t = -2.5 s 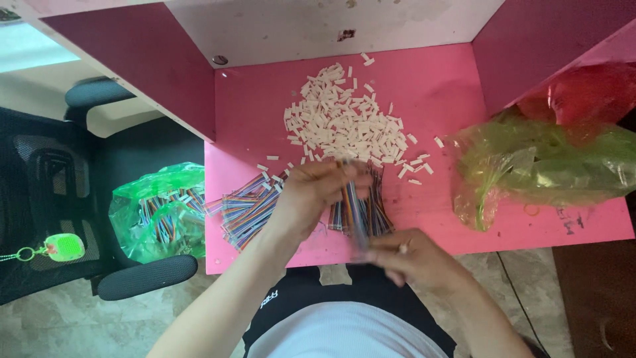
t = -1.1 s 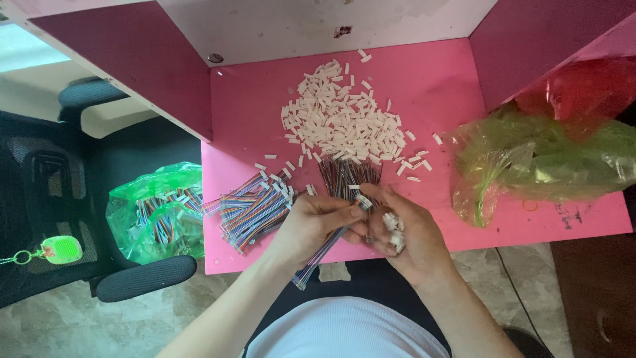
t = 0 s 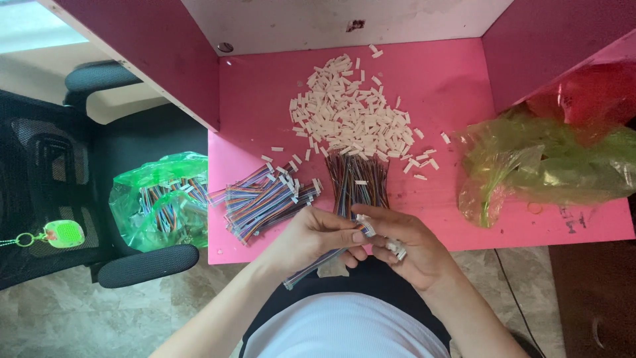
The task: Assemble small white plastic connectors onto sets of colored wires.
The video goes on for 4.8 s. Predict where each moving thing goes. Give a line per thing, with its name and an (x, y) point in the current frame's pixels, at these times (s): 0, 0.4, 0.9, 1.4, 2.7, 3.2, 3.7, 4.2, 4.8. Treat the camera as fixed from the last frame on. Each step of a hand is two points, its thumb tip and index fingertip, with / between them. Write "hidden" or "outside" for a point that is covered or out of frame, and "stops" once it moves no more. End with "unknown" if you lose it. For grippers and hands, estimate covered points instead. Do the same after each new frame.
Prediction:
multicolored ribbon wire: (324, 259) (323, 251) (311, 248) (309, 246) (311, 249) (315, 245) (338, 221) stops
handful of white plastic connectors: (396, 249) (400, 256) (407, 251) (408, 250) (404, 230) (396, 227) (393, 226) (387, 225) (385, 225)
left hand: (359, 234)/(367, 239) (361, 233)/(369, 235) (356, 240)/(355, 250) (356, 238)/(354, 246) (359, 242)/(354, 249) (354, 233)/(356, 243) (354, 231)/(347, 243) (348, 226)/(341, 233) (347, 225)/(345, 225)
right hand: (376, 221)/(356, 213) (376, 234)/(359, 230) (386, 229)/(372, 226) (383, 230)/(371, 227) (377, 231)/(371, 228) (366, 231)/(363, 226) (365, 229)/(362, 222) stops

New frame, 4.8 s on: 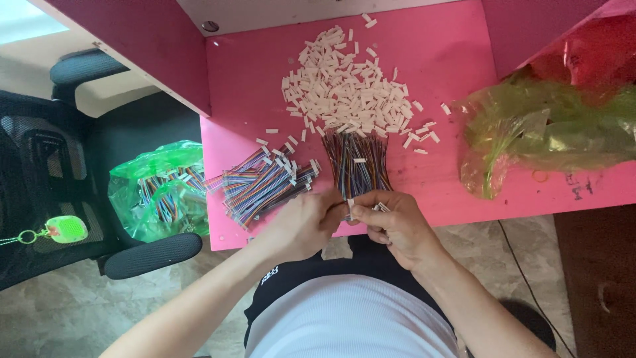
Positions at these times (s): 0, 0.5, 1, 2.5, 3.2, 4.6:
multicolored ribbon wire: (334, 207) (307, 207) (281, 207) hidden hidden hidden
multicolored ribbon wire: hidden hidden (362, 168) (332, 241) (314, 234) (299, 222)
small white plastic connector: (351, 209) (322, 191) (298, 177) hidden hidden hidden
handful of white plastic connectors: (381, 209) hidden hidden hidden (392, 223) (403, 227)
left hand: (341, 211)/(340, 211) (305, 179)/(300, 162) (365, 202)/(371, 210) (360, 201)/(366, 207) (353, 208)/(359, 216) (349, 212)/(346, 222)
right hand: (357, 211)/(355, 210) (377, 208)/(392, 207) (372, 210)/(366, 214) (369, 176)/(357, 189) (370, 202)/(352, 187) (372, 204)/(360, 204)

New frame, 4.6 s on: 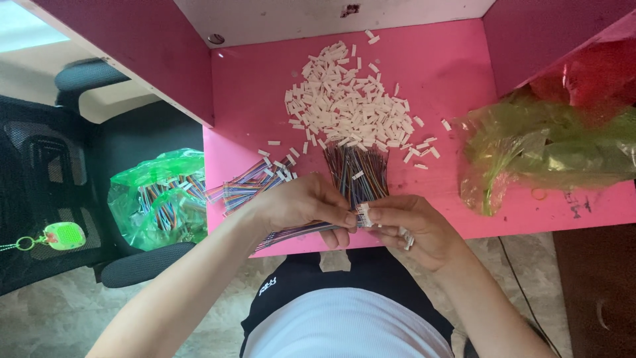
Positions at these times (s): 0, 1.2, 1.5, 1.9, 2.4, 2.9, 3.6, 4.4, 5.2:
multicolored ribbon wire: (303, 230) (304, 229) (304, 228) (309, 228) (326, 230) (339, 201) (283, 213) stops
multicolored ribbon wire: hidden hidden hidden hidden hidden hidden hidden (373, 142) (354, 146)
small white plastic connector: (364, 215) (366, 215) (367, 214) (367, 213) (361, 215) (363, 200) (299, 187) stops
handful of white plastic connectors: (406, 238) (406, 237) (405, 239) (414, 240) (395, 218) (395, 234) (400, 232) (405, 229) hidden
left hand: (353, 222)/(350, 231) (355, 221)/(353, 232) (355, 221)/(354, 229) (358, 222)/(356, 228) (352, 220)/(351, 230) (354, 210)/(348, 219) (362, 216)/(353, 215) (379, 179)/(384, 180) (369, 182)/(377, 186)
right hand: (376, 214)/(363, 214) (379, 214)/(365, 211) (381, 214)/(366, 210) (376, 213)/(367, 209) (367, 218)/(363, 211) (371, 201)/(366, 198) (380, 213)/(389, 200) (382, 194)/(382, 203) (370, 193)/(368, 203)

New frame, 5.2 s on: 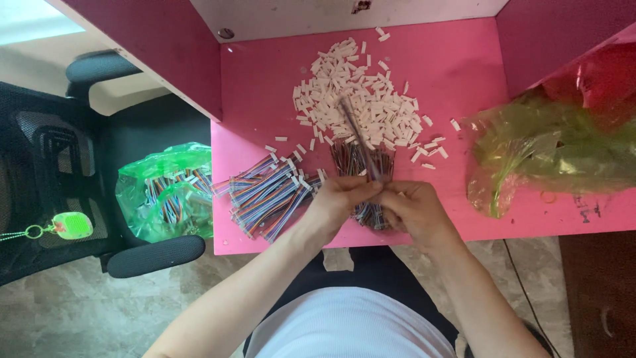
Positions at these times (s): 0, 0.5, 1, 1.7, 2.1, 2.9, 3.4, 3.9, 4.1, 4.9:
multicolored ribbon wire: (362, 144) (352, 167) (347, 223) (343, 232) (339, 232) (332, 237) (328, 232) (324, 239) (319, 238) (306, 234)
handful of white plastic connectors: hidden hidden (411, 217) (401, 209) (400, 211) (396, 218) (388, 213) (401, 223) (388, 214) (409, 234)
left hand: (376, 181)/(384, 185) (346, 137)/(362, 140) (378, 193)/(380, 197) (369, 200)/(377, 205) (368, 202)/(375, 205) (359, 204)/(367, 209) (360, 196)/(370, 197) (361, 210)/(368, 215) (352, 211)/(360, 217) (351, 223)/(352, 230)
right hand: (377, 192)/(375, 202) (368, 209)/(368, 223) (392, 166)/(394, 191) (385, 167)/(380, 196) (385, 171)/(366, 184) (383, 179)/(358, 191) (380, 176)/(366, 200) (381, 195)/(369, 192) (373, 226)/(366, 212) (381, 213)/(365, 208)

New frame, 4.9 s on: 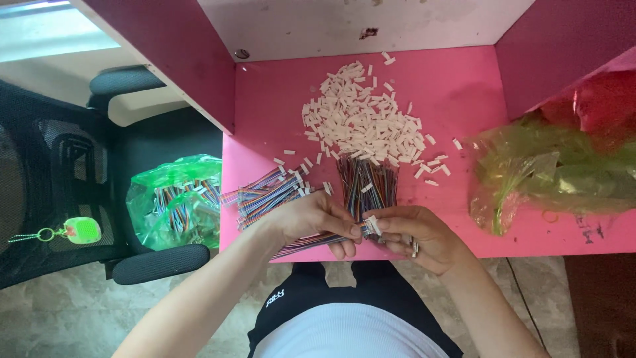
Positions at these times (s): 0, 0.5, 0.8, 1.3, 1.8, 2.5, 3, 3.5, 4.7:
multicolored ribbon wire: (313, 241) (326, 236) (327, 235) (331, 235) (333, 237) (368, 209) (277, 190) (283, 191) (283, 191)
multicolored ribbon wire: hidden hidden hidden hidden hidden hidden hidden (392, 194) (347, 230)
handful of white plastic connectors: (412, 246) (413, 247) (416, 247) (414, 250) (393, 223) hidden hidden hidden hidden
left hand: (357, 232)/(357, 240) (362, 229)/(361, 236) (362, 229)/(361, 233) (364, 231)/(359, 235) (362, 230)/(360, 235) (366, 219)/(358, 231) (307, 176)/(303, 169) (366, 214)/(366, 212) (368, 184)/(374, 186)
right hand: (385, 224)/(370, 219) (385, 221)/(369, 215) (384, 219)/(371, 213) (382, 222)/(374, 216) (370, 225)/(367, 220) (377, 216)/(377, 212) (411, 205)/(413, 219) (399, 216)/(397, 219) (389, 211)/(375, 215)

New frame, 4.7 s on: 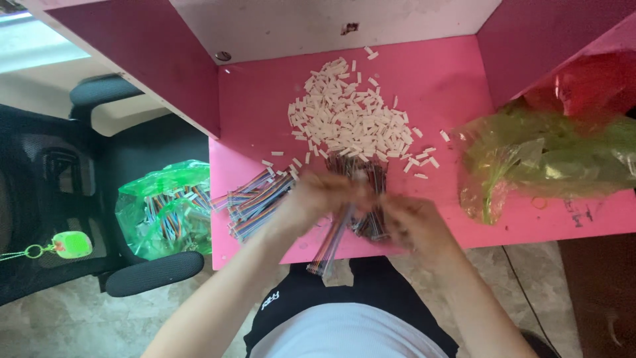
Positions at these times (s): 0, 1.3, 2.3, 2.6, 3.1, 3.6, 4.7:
multicolored ribbon wire: (336, 229) (325, 239) (319, 243) (311, 237) (308, 235) stops
small white plastic connector: hidden (367, 209) (372, 224) stops
handful of white plastic connectors: hidden (394, 226) (401, 237) (404, 236) (407, 236) (404, 235) (408, 238)
left hand: (354, 182)/(361, 183) (359, 214)/(363, 218) (362, 228)/(364, 236) (357, 230)/(356, 240) (357, 227)/(355, 236) (356, 229)/(355, 238) (357, 226)/(356, 232)
right hand: (378, 207)/(365, 212) (386, 199)/(369, 198) (374, 221)/(362, 217) (380, 222)/(365, 216) stops

